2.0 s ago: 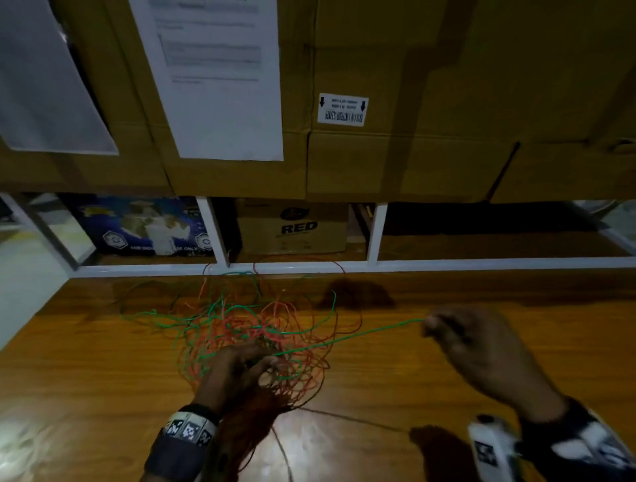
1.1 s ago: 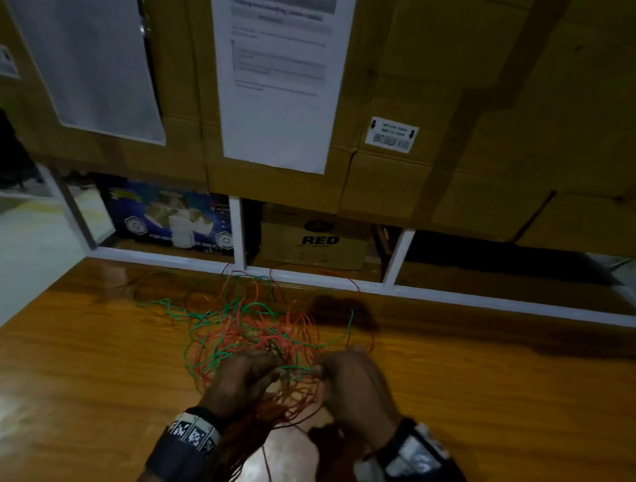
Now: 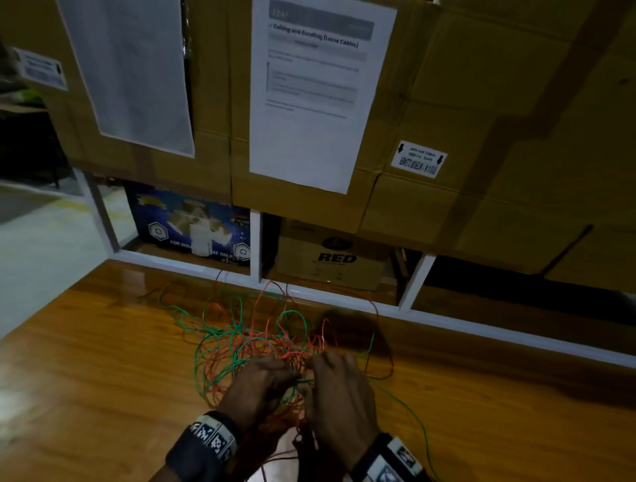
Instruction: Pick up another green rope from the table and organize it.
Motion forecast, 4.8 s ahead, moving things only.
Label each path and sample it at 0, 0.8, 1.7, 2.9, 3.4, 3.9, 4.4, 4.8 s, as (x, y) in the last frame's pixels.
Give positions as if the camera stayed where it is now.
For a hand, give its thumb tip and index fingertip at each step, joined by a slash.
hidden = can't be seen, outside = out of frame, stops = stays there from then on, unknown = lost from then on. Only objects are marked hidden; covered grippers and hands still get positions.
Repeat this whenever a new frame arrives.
green rope: (304, 382) (364, 392) (371, 389) (357, 375) (311, 378) (371, 371) (313, 374) (366, 359)
tangle of red and green ropes: (263, 353) (283, 356) (293, 359) (296, 356) (287, 351) (290, 361) (294, 351) (297, 367)
left hand: (286, 404)/(301, 388) (292, 394)/(304, 383) (290, 386)/(303, 374) (298, 372)/(304, 367) (302, 376)/(307, 372) (291, 376)/(301, 367) (298, 381)/(309, 371) (288, 363)/(286, 358)
right hand: (302, 383)/(307, 370) (427, 420)/(429, 400) (452, 408)/(455, 423) (424, 385)/(427, 398) (317, 387)/(314, 385) (457, 379)/(450, 388) (322, 388)/(319, 390) (447, 370)/(435, 370)

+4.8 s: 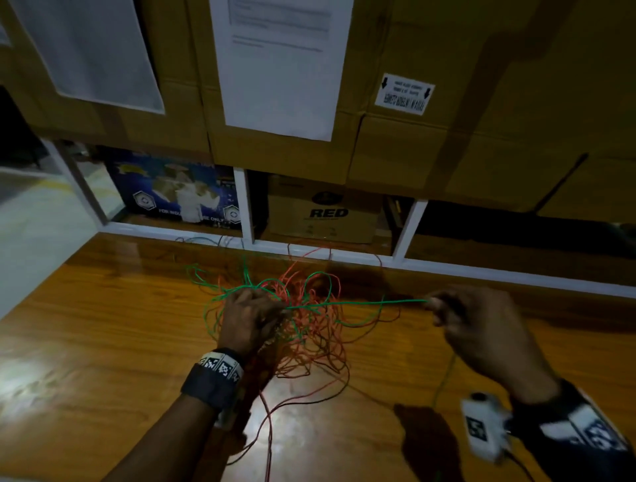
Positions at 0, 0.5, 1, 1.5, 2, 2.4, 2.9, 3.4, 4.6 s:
green rope: (358, 303) (305, 320) (290, 350) (301, 361) (388, 290) (297, 323) (357, 295) (297, 338) (277, 342)
tangle of red and green ropes: (293, 318) (297, 314) (273, 309) (282, 311) (296, 324) (289, 312) (287, 327) (293, 318) (289, 324)
left hand: (284, 315)/(283, 310) (294, 314)/(293, 310) (288, 316)/(288, 310) (293, 321)/(294, 314) (271, 315)/(277, 310) (282, 331)/(289, 319) (262, 317)/(267, 310) (280, 330)/(291, 316) (271, 322)/(265, 278)
right hand: (434, 305)/(422, 306) (341, 326)/(351, 293) (291, 315)/(303, 343) (296, 329)/(298, 348) (504, 276)/(499, 298) (294, 333)/(300, 317) (447, 271)/(443, 282) (307, 334)/(317, 325) (304, 349)/(319, 345)

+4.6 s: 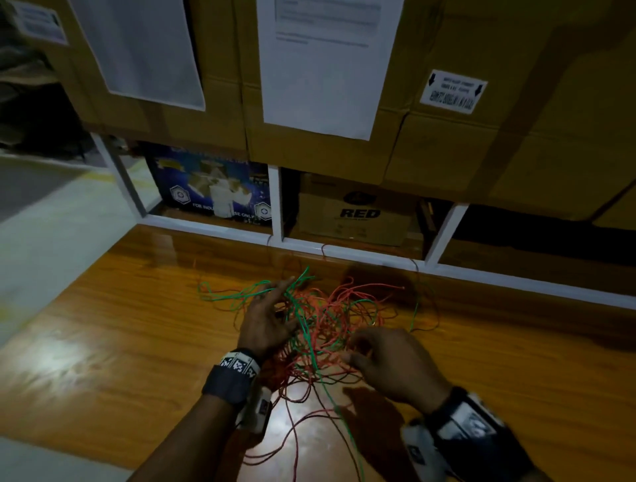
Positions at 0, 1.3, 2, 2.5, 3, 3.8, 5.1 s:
green rope: (308, 343) (352, 306) (312, 341) (313, 337) (325, 323) (303, 285) (302, 285)
tangle of red and green ropes: (320, 326) (332, 343) (288, 356) stops
left hand: (301, 321)/(297, 277) (309, 322)/(289, 251) (270, 298)/(260, 277) (306, 268)/(312, 253) (319, 283)/(314, 286) (298, 274)/(298, 287) (299, 275)/(300, 286)
right hand: (338, 354)/(351, 350) (388, 339)/(385, 341) (314, 390)/(331, 387) (316, 391)/(328, 387) (344, 379)/(350, 377) (305, 285)/(309, 294) (306, 291)/(311, 302)

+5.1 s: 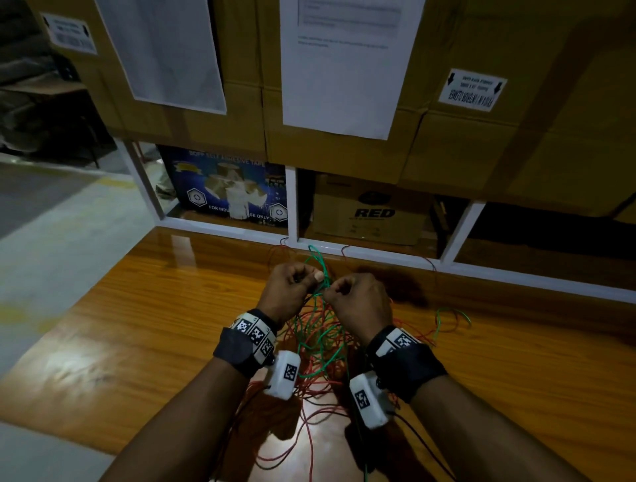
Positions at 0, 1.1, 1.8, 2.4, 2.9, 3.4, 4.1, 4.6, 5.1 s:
green rope: (323, 283) (318, 294) (314, 299) (307, 311) (308, 343) (330, 364) (461, 431) (461, 427) (487, 436)
left hand: (320, 273)/(321, 284) (302, 262)/(305, 271) (280, 245)/(284, 250) (278, 239)/(285, 244) (269, 265)/(274, 267) (287, 287)/(291, 295) (429, 450)/(430, 417) (463, 440)/(456, 418) (485, 452)/(475, 433)
right hand: (327, 289)/(332, 300) (325, 326)/(338, 329) (321, 364)/(330, 366) (330, 360)/(343, 368) (355, 457)/(357, 469) (392, 436)/(401, 464) (530, 446)/(527, 472) outside/(595, 465) (501, 441)/(504, 448)

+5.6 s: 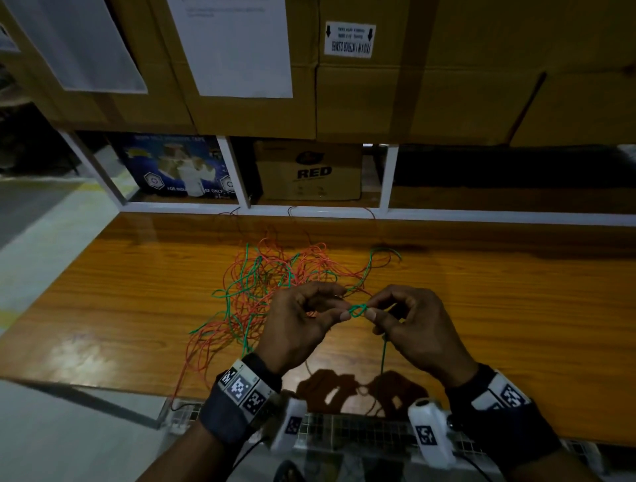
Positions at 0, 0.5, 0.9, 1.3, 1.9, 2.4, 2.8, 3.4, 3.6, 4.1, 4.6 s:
green rope: (358, 311) (363, 312) (372, 306) (379, 307) (404, 284) (452, 297) (488, 305) (561, 350) (566, 359) (608, 373) (603, 359)
left hand: (346, 313)/(343, 292) (355, 312)/(351, 295) (361, 304)/(359, 305) (370, 300)/(367, 306) (376, 286)/(378, 291) (399, 278)/(384, 251) (469, 309)/(478, 317) (538, 317)/(539, 330) (548, 320)/(550, 324) (518, 378)/(509, 400) (578, 327)/(571, 328)
right hand: (367, 310)/(369, 312) (370, 300)/(367, 305) (380, 299)/(378, 308) (377, 285)/(392, 315) (442, 261)/(440, 277) (464, 281)/(451, 283) (538, 306)/(521, 308) (573, 380)/(523, 391) (584, 351)/(510, 348) outside (623, 357)/(573, 354)

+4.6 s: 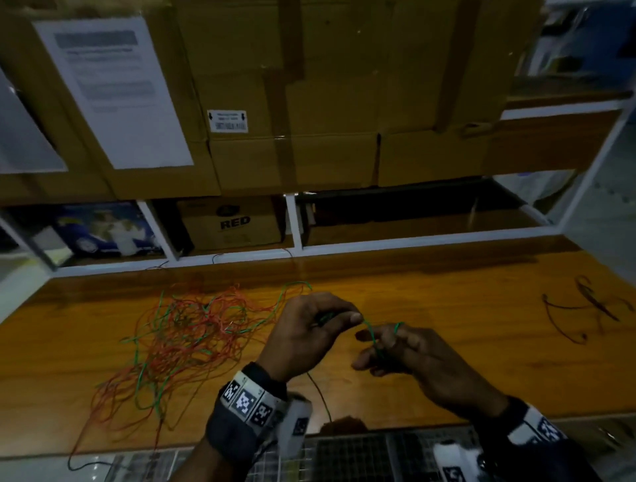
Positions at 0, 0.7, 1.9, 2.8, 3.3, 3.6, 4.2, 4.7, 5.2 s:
green rope: (375, 336) (404, 298) (335, 306) (318, 320) (302, 309) (341, 253) (314, 320) (297, 303) (326, 290)
left hand: (354, 314)/(357, 316) (393, 299)/(407, 302) (332, 283)/(341, 293) (292, 291)/(300, 298) (314, 268)/(324, 271) (322, 300)/(337, 307) (285, 304)/(289, 304) (287, 286)/(290, 303) (294, 321)/(304, 328)
right hand: (382, 331)/(360, 336) (414, 264)/(379, 271) (329, 273)/(300, 288) (310, 335)/(309, 361) (282, 321)/(261, 345) (351, 222)/(322, 225) (311, 326)/(302, 354) (288, 274)/(265, 289) (318, 295)/(318, 311)

